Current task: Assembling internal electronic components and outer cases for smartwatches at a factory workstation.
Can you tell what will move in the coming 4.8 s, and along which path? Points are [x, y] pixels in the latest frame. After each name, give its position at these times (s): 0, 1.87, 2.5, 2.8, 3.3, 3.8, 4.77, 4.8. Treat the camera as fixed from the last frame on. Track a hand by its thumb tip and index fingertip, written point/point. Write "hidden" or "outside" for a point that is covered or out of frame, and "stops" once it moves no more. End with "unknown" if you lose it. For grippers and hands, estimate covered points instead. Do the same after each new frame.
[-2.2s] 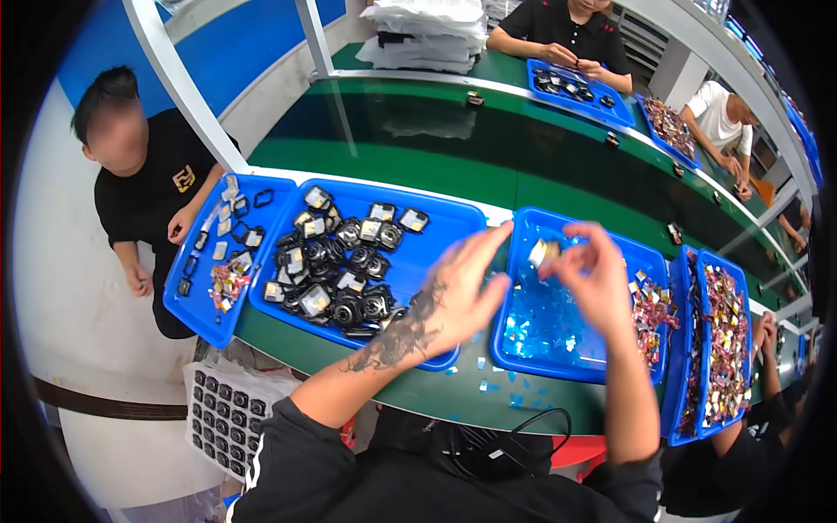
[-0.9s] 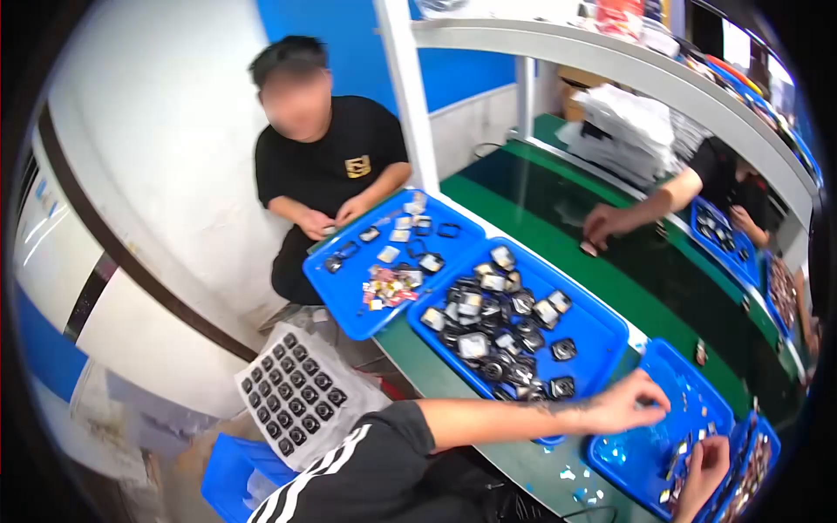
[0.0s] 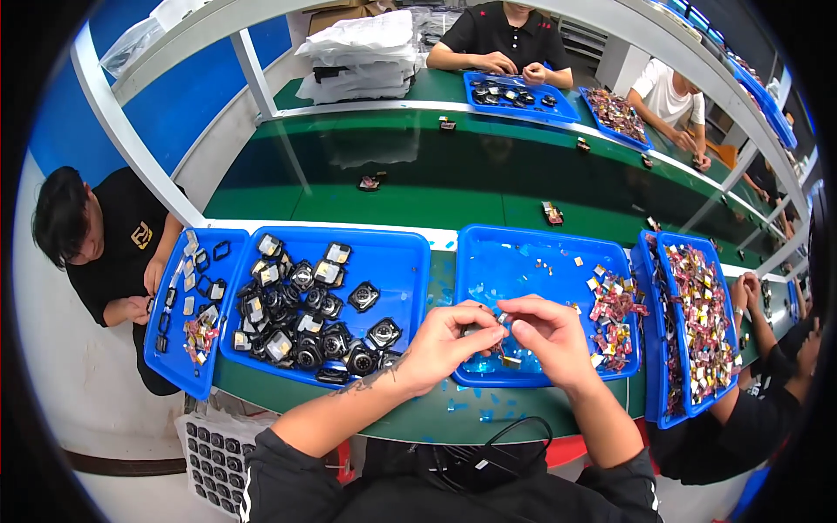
black smartwatch case: [473, 327] [485, 313] [491, 310] [481, 309] [483, 324] [497, 322] [490, 327] [490, 326]
red circuit board with battery: [505, 337] [482, 334] [493, 336] [484, 333] [492, 343] [504, 348] [490, 351] [490, 350]
left hand: [500, 333]/[503, 337] [481, 334]/[494, 306] [477, 321]/[490, 298] [472, 315]/[485, 286] [484, 343]/[501, 323] [489, 345]/[503, 324] [492, 342]/[501, 303] [492, 342]/[499, 301]
right hand: [512, 329]/[502, 307] [496, 327]/[504, 322] [500, 329]/[525, 320] [498, 340]/[503, 324] [513, 335]/[512, 327] [508, 339]/[527, 320] stops

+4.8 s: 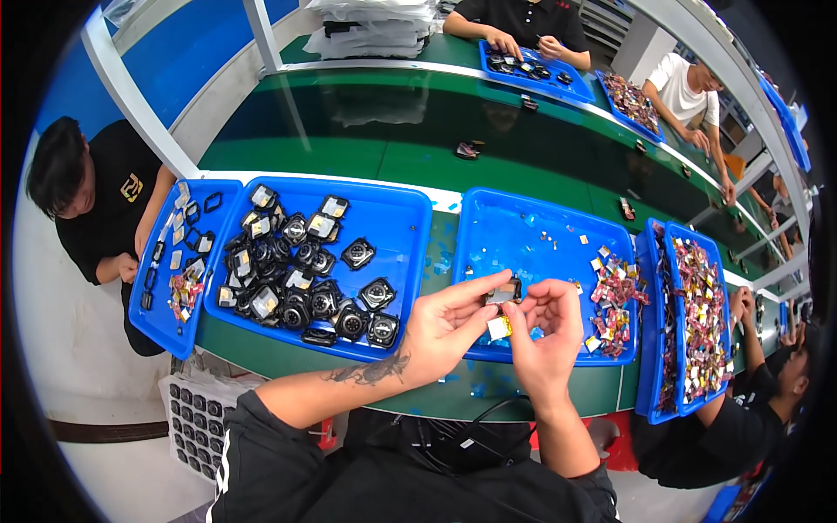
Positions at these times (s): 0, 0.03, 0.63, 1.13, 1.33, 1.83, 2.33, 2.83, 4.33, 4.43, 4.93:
black smartwatch case: [502, 292] [501, 291] [534, 163] [574, 177] stops
red circuit board with battery: [500, 319] [499, 318] [531, 154] [574, 178] stops
black smartwatch case: hidden hidden hidden [378, 218] [449, 248] [460, 284] [472, 284] [472, 290] [497, 279] stops
red circuit board with battery: hidden hidden [555, 311] [555, 311] [554, 307] [556, 298] [500, 311] [492, 318] [494, 304] [494, 306] [509, 310]
left hand: [493, 312]/[505, 271] [492, 311]/[504, 268] [353, 222]/[351, 195] [374, 205]/[384, 196] [455, 247]/[452, 223] [468, 275]/[480, 266] [498, 327]/[499, 311] [489, 329]/[490, 318] [485, 306]/[505, 272] [485, 309]/[505, 273] [481, 295]/[497, 260]
right hand: [507, 306]/[530, 291] [506, 306]/[528, 290] [532, 174]/[545, 152] [560, 210]/[558, 204] [546, 313]/[551, 295] [565, 285]/[565, 270] [507, 313]/[506, 302] [503, 309]/[504, 317] [501, 297]/[504, 293] [501, 299]/[504, 296] [507, 307]/[529, 298]

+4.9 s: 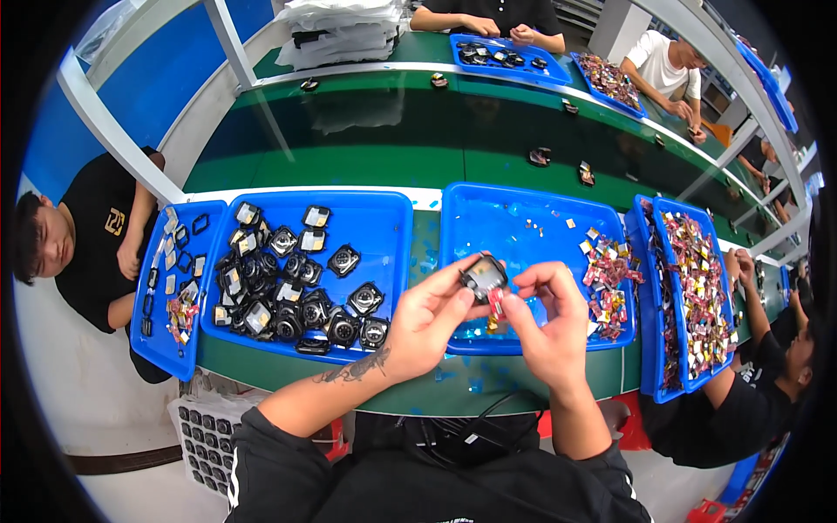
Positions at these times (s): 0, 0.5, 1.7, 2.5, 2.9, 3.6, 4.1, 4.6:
black smartwatch case: [484, 276] [463, 285] [478, 285] [476, 286] [513, 155] [600, 191] stops
red circuit board with battery: [497, 303] [479, 314] [494, 306] [482, 302] [511, 158] [600, 191] stops
left hand: [470, 291]/[484, 254] [462, 300]/[489, 284] [482, 310]/[492, 279] [478, 305]/[486, 282] [513, 486]/[548, 468] unknown
right hand: [497, 300]/[519, 289] [495, 314]/[497, 299] [502, 305]/[520, 283] [484, 301]/[503, 269] [509, 171]/[525, 155] [517, 228]/[526, 211] [571, 261]/[571, 252] [555, 270]/[563, 253]

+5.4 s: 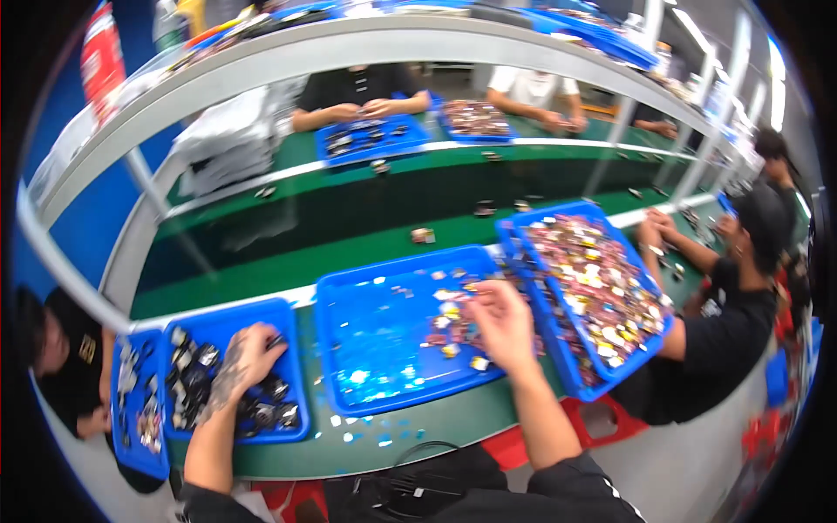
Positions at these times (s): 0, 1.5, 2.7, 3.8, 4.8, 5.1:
black smartwatch case: [273, 343] [315, 340] [339, 351] [356, 346] [370, 352] [359, 340]
red circuit board with battery: [468, 295] hidden [360, 352] [368, 366] [372, 377] [374, 364]
left hand: [283, 346]/[276, 331] [326, 357]/[327, 338] [352, 364]/[353, 346] [347, 357]/[350, 333] [353, 373]/[363, 343] [336, 356]/[341, 324]
right hand: [472, 307]/[474, 291] [368, 357]/[366, 353] [361, 352]/[355, 342] [363, 351]/[358, 341] [362, 364]/[367, 358] [372, 371]/[375, 357]

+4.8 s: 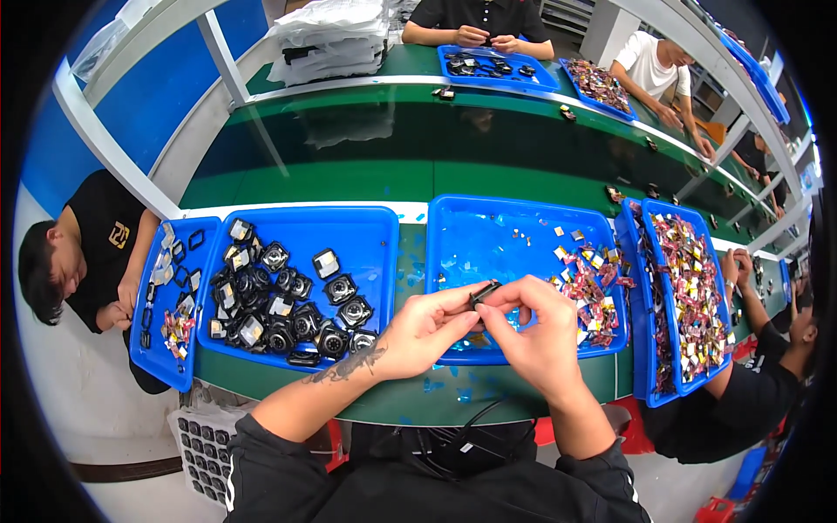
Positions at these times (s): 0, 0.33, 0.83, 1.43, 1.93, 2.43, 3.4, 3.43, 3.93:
black smartwatch case: [484, 293] [479, 277] [483, 306] [487, 307] [485, 254] [556, 180] stops
red circuit board with battery: [479, 322] [487, 308] [498, 322] [502, 300] [492, 247] [556, 180] stops
black smartwatch case: [326, 263] [326, 263] [326, 263] [326, 263] [326, 263] [336, 263] [294, 207] [304, 209] [455, 283]
left hand: [473, 315]/[490, 283] [466, 292]/[477, 255] [476, 331]/[489, 312] [485, 326]/[497, 288] [452, 300]/[456, 254] [337, 262]/[326, 256] [293, 208]/[286, 185] [304, 207]/[296, 181] [480, 323]/[493, 297]
right hand: [488, 307]/[498, 302] [495, 318]/[503, 303] [505, 324]/[508, 310] [498, 316]/[516, 289] [487, 261]/[490, 219] [465, 115]/[488, 85] [393, 257]/[392, 165] [400, 250]/[398, 155] [511, 295]/[504, 299]

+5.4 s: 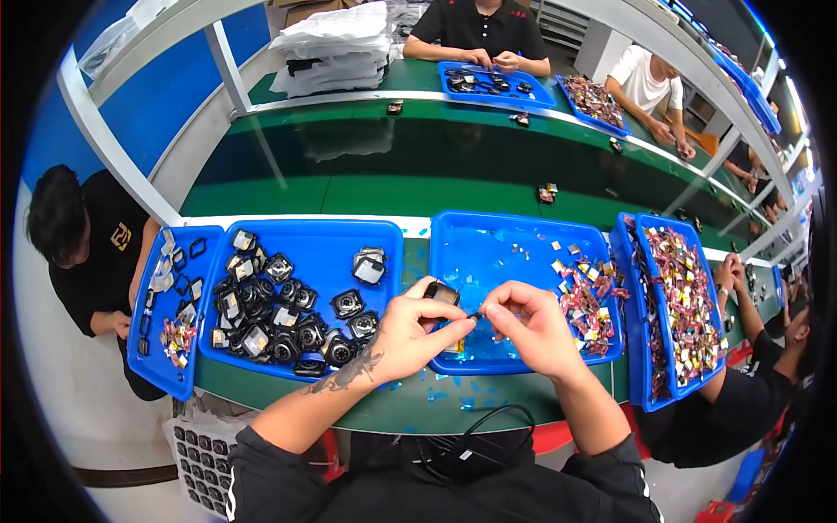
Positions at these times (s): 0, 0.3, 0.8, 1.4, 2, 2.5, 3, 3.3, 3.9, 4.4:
black smartwatch case: [441, 297] [444, 304] [447, 304] [454, 299] [471, 303] [474, 308] [474, 310] [462, 296] [462, 336] [474, 343]
red circuit board with battery: [467, 327] [470, 331] [474, 334] [466, 316] [477, 332] [479, 340] [476, 341] [465, 330] [476, 353] [477, 366]
left hand: [470, 331]/[467, 319] [471, 337]/[468, 324] [476, 330]/[476, 319] [449, 302]/[456, 271] [462, 322]/[473, 289] [463, 331]/[477, 295] [460, 326]/[474, 294] [447, 318]/[469, 307] [460, 350]/[463, 338] [469, 364]/[472, 356]
right hand: [488, 310]/[488, 315] [478, 318]/[478, 328] [477, 316]/[475, 299] [475, 326]/[469, 317] [480, 319]/[481, 310] [479, 324]/[481, 317] [486, 317]/[498, 312] [481, 335]/[486, 312] [493, 357]/[496, 335] [499, 358]/[501, 355]

